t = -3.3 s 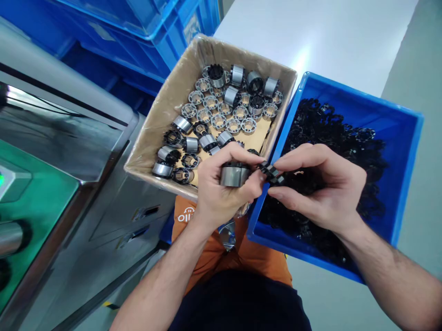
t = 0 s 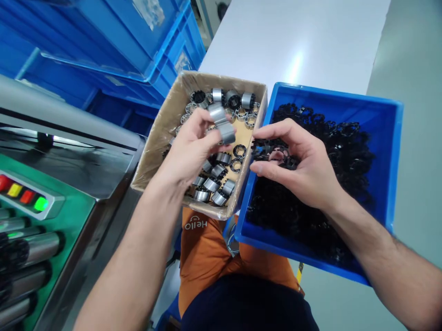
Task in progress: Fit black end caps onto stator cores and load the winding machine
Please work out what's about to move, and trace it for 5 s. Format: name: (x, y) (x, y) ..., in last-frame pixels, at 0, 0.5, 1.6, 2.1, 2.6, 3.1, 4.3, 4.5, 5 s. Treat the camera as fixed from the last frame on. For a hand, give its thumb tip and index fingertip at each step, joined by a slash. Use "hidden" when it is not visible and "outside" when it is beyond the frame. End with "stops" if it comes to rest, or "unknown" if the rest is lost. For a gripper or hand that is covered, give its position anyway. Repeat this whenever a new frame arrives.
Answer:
silver stator core: (226, 132) (229, 169) (228, 177) (223, 164) (230, 174) (225, 174) hidden hidden hidden
silver stator core: (217, 114) (231, 190) hidden (219, 187) (226, 194) hidden (216, 166) (217, 166) (219, 173)
black plastic end cap: (261, 150) (239, 167) (238, 176) hidden hidden hidden hidden hidden hidden
black plastic end cap: (282, 155) (262, 167) (264, 177) (243, 172) (239, 173) (235, 172) hidden hidden hidden
black plastic end cap: hidden hidden hidden hidden hidden hidden hidden (283, 162) (269, 156)
left hand: (230, 131)/(224, 121) (215, 152)/(246, 142) (223, 155)/(248, 156) (211, 144)/(230, 141) (219, 153)/(244, 162) (237, 168)/(245, 158) (226, 155)/(222, 152) (223, 149)/(224, 153) (259, 182)/(236, 171)
right hand: (244, 168)/(251, 141) (231, 183)/(238, 152) (235, 190)/(229, 165) (234, 185)/(241, 165) (243, 169)/(236, 169) (247, 167)/(232, 170) (278, 169)/(272, 162) (283, 167)/(274, 164) (264, 161)/(263, 162)

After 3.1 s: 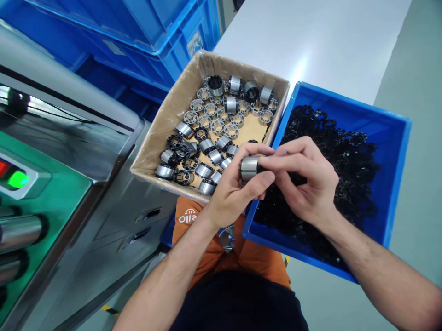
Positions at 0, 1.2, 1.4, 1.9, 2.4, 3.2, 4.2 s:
silver stator core: hidden (236, 158) (237, 158) (241, 166) (240, 172) (249, 170) (243, 167)
black plastic end cap: hidden hidden (291, 163) (289, 155) (268, 172) (260, 168) hidden
left hand: (271, 163)/(270, 154) (252, 148)/(242, 145) (252, 141)/(245, 146) (288, 180)/(256, 166) (266, 181)/(259, 168) (247, 158)/(264, 155) (237, 139)/(255, 147)
right hand: (273, 163)/(259, 164) (285, 170)/(279, 162) (290, 168)/(282, 164) (283, 159)/(281, 160) (268, 193)/(275, 160) (249, 186)/(263, 164) (256, 190)/(281, 161)

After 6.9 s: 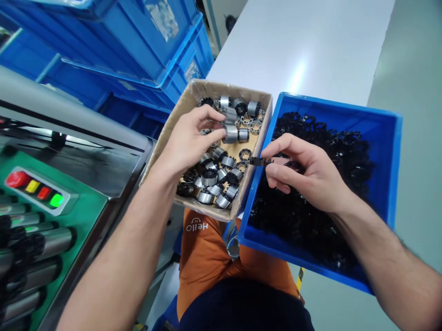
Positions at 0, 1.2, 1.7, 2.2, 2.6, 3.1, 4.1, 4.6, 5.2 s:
silver stator core: (231, 134) (237, 176) (228, 179) (230, 184) (235, 172) (239, 174) (228, 135) stops
silver stator core: (230, 116) (235, 198) (235, 197) (235, 196) (235, 195) (239, 202) (234, 168) stops
black plastic end cap: (260, 161) (242, 177) (223, 187) (226, 192) hidden hidden hidden hidden hidden
black plastic end cap: (293, 168) (272, 181) (285, 177) (255, 174) (243, 171) (247, 174) hidden hidden hidden
handful of black end caps: hidden hidden hidden hidden hidden hidden hidden (284, 180) (293, 159)
left hand: (232, 132)/(227, 124) (230, 164)/(254, 171) (254, 178)/(244, 180) (257, 183)/(247, 175) (226, 163)/(246, 166) (240, 171)/(254, 166) (252, 173)/(237, 162) (241, 147)/(245, 160) (233, 142)/(244, 170)
right hand: (260, 172)/(264, 160) (239, 196)/(238, 172) (293, 145)/(271, 143) (248, 182)/(251, 164) (244, 192)/(243, 160) (243, 188)/(241, 169) (280, 211)/(269, 185) (273, 192)/(271, 177) (274, 168)/(283, 157)

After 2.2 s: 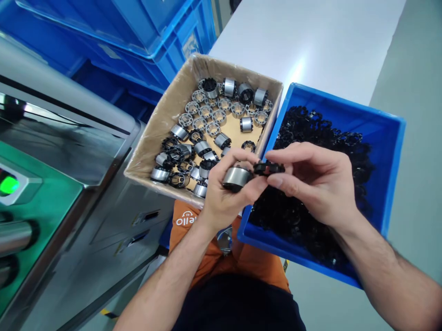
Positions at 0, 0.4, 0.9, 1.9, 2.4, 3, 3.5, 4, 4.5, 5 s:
silver stator core: (237, 177) (242, 164) (246, 167) (233, 123) stops
silver stator core: (242, 191) (242, 190) (245, 198) (239, 160) (237, 160) (238, 162) (236, 170) (250, 171) (253, 173) (230, 164)
black plastic end cap: (269, 168) (253, 164) (258, 167) hidden hidden hidden hidden hidden hidden hidden
handful of black end caps: hidden hidden hidden hidden (286, 176) (304, 154) (288, 171) (286, 168) (284, 168) (295, 166)
left hand: (272, 178)/(256, 168) (236, 153)/(254, 159) (251, 163)/(263, 159) (260, 167)/(242, 153) (253, 136)/(252, 152) (246, 129)/(251, 163) (264, 171)/(254, 168) (251, 143)/(270, 139) (258, 158)/(272, 139) (238, 138)/(251, 147)
right hand: (261, 177)/(266, 156) (252, 187)/(257, 151) (251, 183)/(254, 161) (278, 208)/(268, 181) (274, 188)/(272, 173) (283, 163)/(293, 152) (255, 187)/(272, 171) (253, 170)/(266, 167) (260, 173)/(266, 172) (262, 172)/(270, 158)

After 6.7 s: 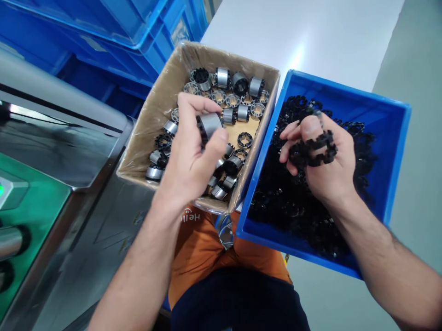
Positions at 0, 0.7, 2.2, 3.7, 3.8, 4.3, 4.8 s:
silver stator core: hidden hidden (246, 160) (245, 162) (248, 163) (246, 164) (201, 125)
handful of black end caps: (312, 151) (303, 147) (285, 175) (298, 168) (297, 170) (288, 180) (292, 151)
left hand: (240, 129)/(228, 115) (214, 123)/(212, 116) (238, 151)/(263, 143) (243, 143)/(257, 155) (246, 146)/(260, 153) (246, 153)/(264, 155) (235, 128)/(218, 120)
right hand: (298, 119)/(283, 142) (291, 122)/(281, 109) (247, 177)/(257, 152) (255, 180)/(278, 162) (253, 181)/(274, 165) (257, 182)/(255, 180) (272, 147)/(271, 141)

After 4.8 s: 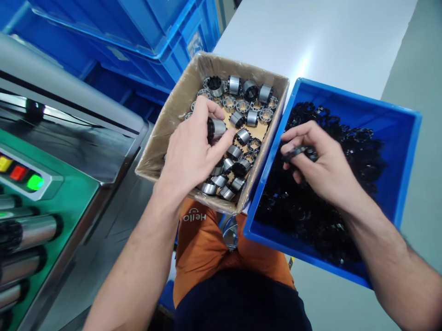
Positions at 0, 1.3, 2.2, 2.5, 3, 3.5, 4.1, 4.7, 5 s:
silver stator core: hidden (252, 163) (254, 162) (255, 165) (243, 163) (249, 170) (261, 162) (258, 163) (220, 122)
handful of black end caps: (300, 155) (298, 171) (297, 169) (299, 170) (308, 169) (306, 163) (300, 163) hidden hidden
left hand: (247, 133)/(231, 125) (244, 148)/(270, 148) (255, 161)/(270, 146) (257, 163)/(272, 149) (273, 164)/(263, 166) (279, 173)/(265, 151) (260, 153)/(272, 148) (276, 171)/(270, 140) (236, 127)/(227, 117)
right hand: (281, 151)/(281, 146) (261, 185)/(272, 150) (258, 180)/(266, 155) (258, 182)/(266, 159) (297, 149)/(292, 131) (280, 161)/(278, 142) (268, 157)/(273, 152) (273, 153)/(279, 156) (287, 159)/(282, 148)

